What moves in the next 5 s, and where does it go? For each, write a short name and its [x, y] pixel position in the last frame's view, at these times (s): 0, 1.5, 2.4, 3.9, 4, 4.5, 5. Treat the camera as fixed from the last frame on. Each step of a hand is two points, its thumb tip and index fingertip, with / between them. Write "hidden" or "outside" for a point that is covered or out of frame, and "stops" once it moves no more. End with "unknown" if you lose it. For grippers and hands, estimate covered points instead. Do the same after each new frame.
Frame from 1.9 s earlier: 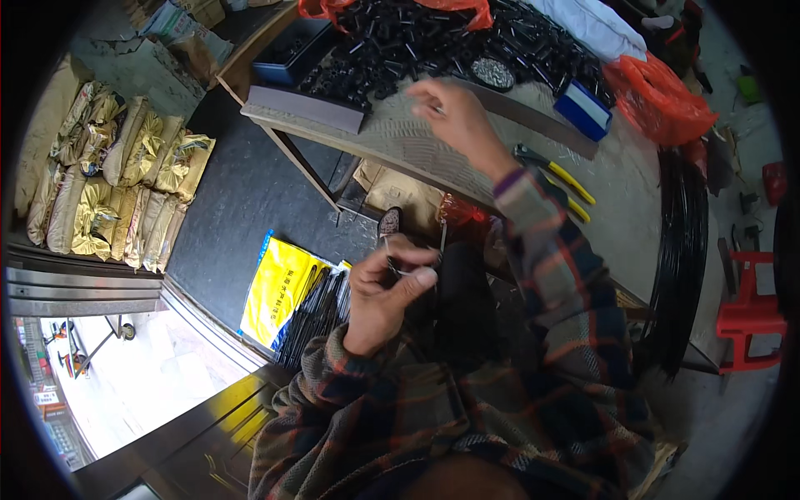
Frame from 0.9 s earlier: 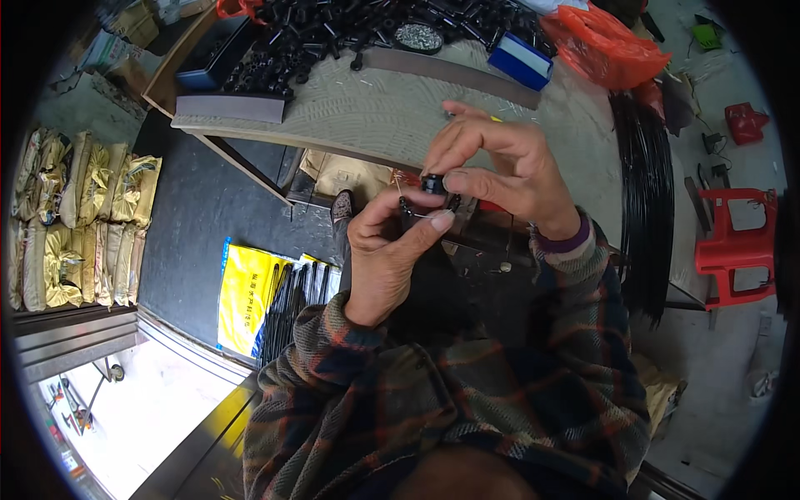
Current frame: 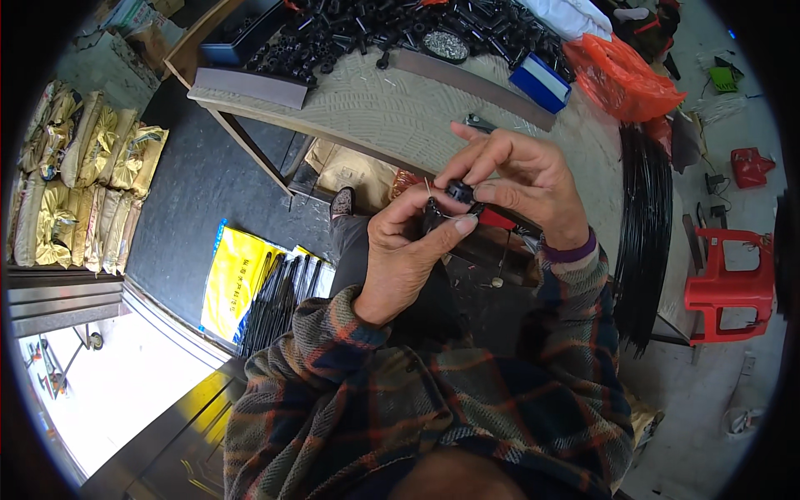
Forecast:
black plastic umbrella hub: [459, 191] [425, 191] [381, 277] [359, 263] [359, 256] [348, 299] [376, 305]
bundle of black umbrella ribs: [445, 220] [424, 247] [388, 318] [367, 307] [372, 309] [376, 316] [395, 324]
thin metal tie wire: [448, 215] [423, 204] [406, 262] [373, 254] [372, 261] [370, 298] [394, 304]
left hand: [470, 227]/[456, 210] [417, 214]/[409, 181] [374, 294]/[377, 259] [352, 276]/[348, 243] [359, 278]/[353, 242] [364, 313]/[353, 269] [392, 316]/[382, 282]
right hand: [475, 200]/[475, 186] [446, 201]/[460, 178] [387, 313]/[398, 286] [370, 283]/[377, 258] [371, 273]/[381, 247] [375, 295]/[369, 278] [385, 301]/[378, 282]

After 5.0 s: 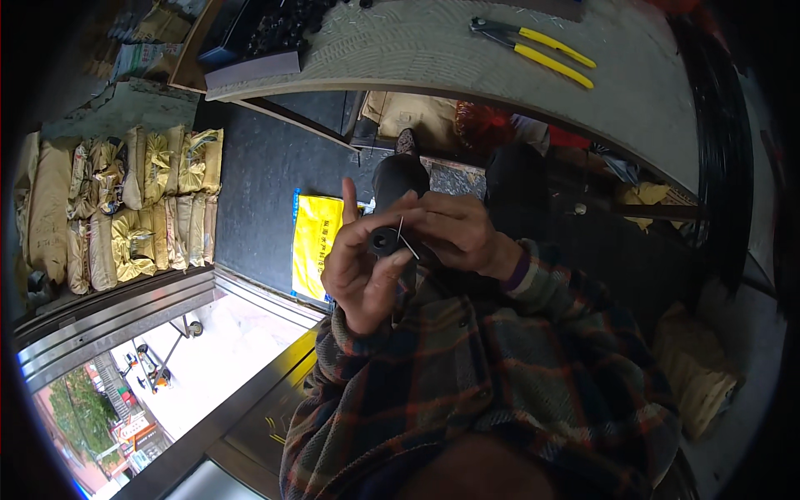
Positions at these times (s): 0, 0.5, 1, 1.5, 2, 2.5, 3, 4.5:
black plastic umbrella hub: [382, 240] [373, 213] [360, 217] [361, 229] [363, 242] [406, 261] [419, 272] hidden
yellow-handled cutting pliers: [528, 45] [528, 45] [542, 32] [436, 168] [451, 217] [479, 232] [494, 271] outside
bundle of black umbrella ribs: [415, 260] [400, 241] [382, 252] hidden hidden hidden hidden hidden
thin metal tie wire: [404, 236] [389, 206] [376, 214] [382, 215] [407, 237] [430, 258] [443, 270] hidden
left hand: [402, 250]/[388, 214] [395, 238]/[399, 192] [345, 246]/[398, 221] [353, 232]/[395, 206] [356, 258]/[370, 185] [451, 297]/[428, 225] [448, 324]/[465, 252] [359, 212]/[410, 190]
right hand: [413, 236]/[392, 215] [461, 179]/[439, 159] [535, 64]/[533, 61] [436, 138]/[401, 136] [491, 214]/[486, 190] [521, 227]/[500, 203] [564, 325]/[510, 277] outside

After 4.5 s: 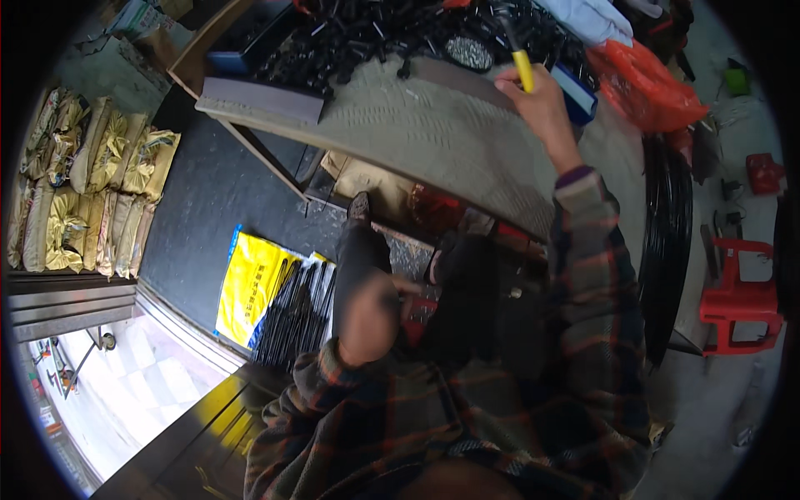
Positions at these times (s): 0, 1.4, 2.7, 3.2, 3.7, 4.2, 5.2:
black plastic umbrella hub: hidden [419, 327] [371, 323] [362, 336] [360, 330] [372, 322] [113, 432]
yellow-handled cutting pliers: [520, 59] [525, 365] [445, 364] [438, 345] [432, 343] [442, 334] [555, 179]
left hand: [380, 311]/[413, 288] [395, 344]/[435, 306] [368, 344]/[388, 305] [358, 359]/[386, 307] [350, 363]/[386, 302] [362, 344]/[398, 291] [122, 468]/[97, 411]
right hand: [503, 81]/[503, 77] [447, 337]/[457, 321] [400, 322]/[406, 311] [482, 305]/[468, 296] [486, 292]/[481, 276] [477, 310]/[469, 300] [555, 187]/[559, 163]

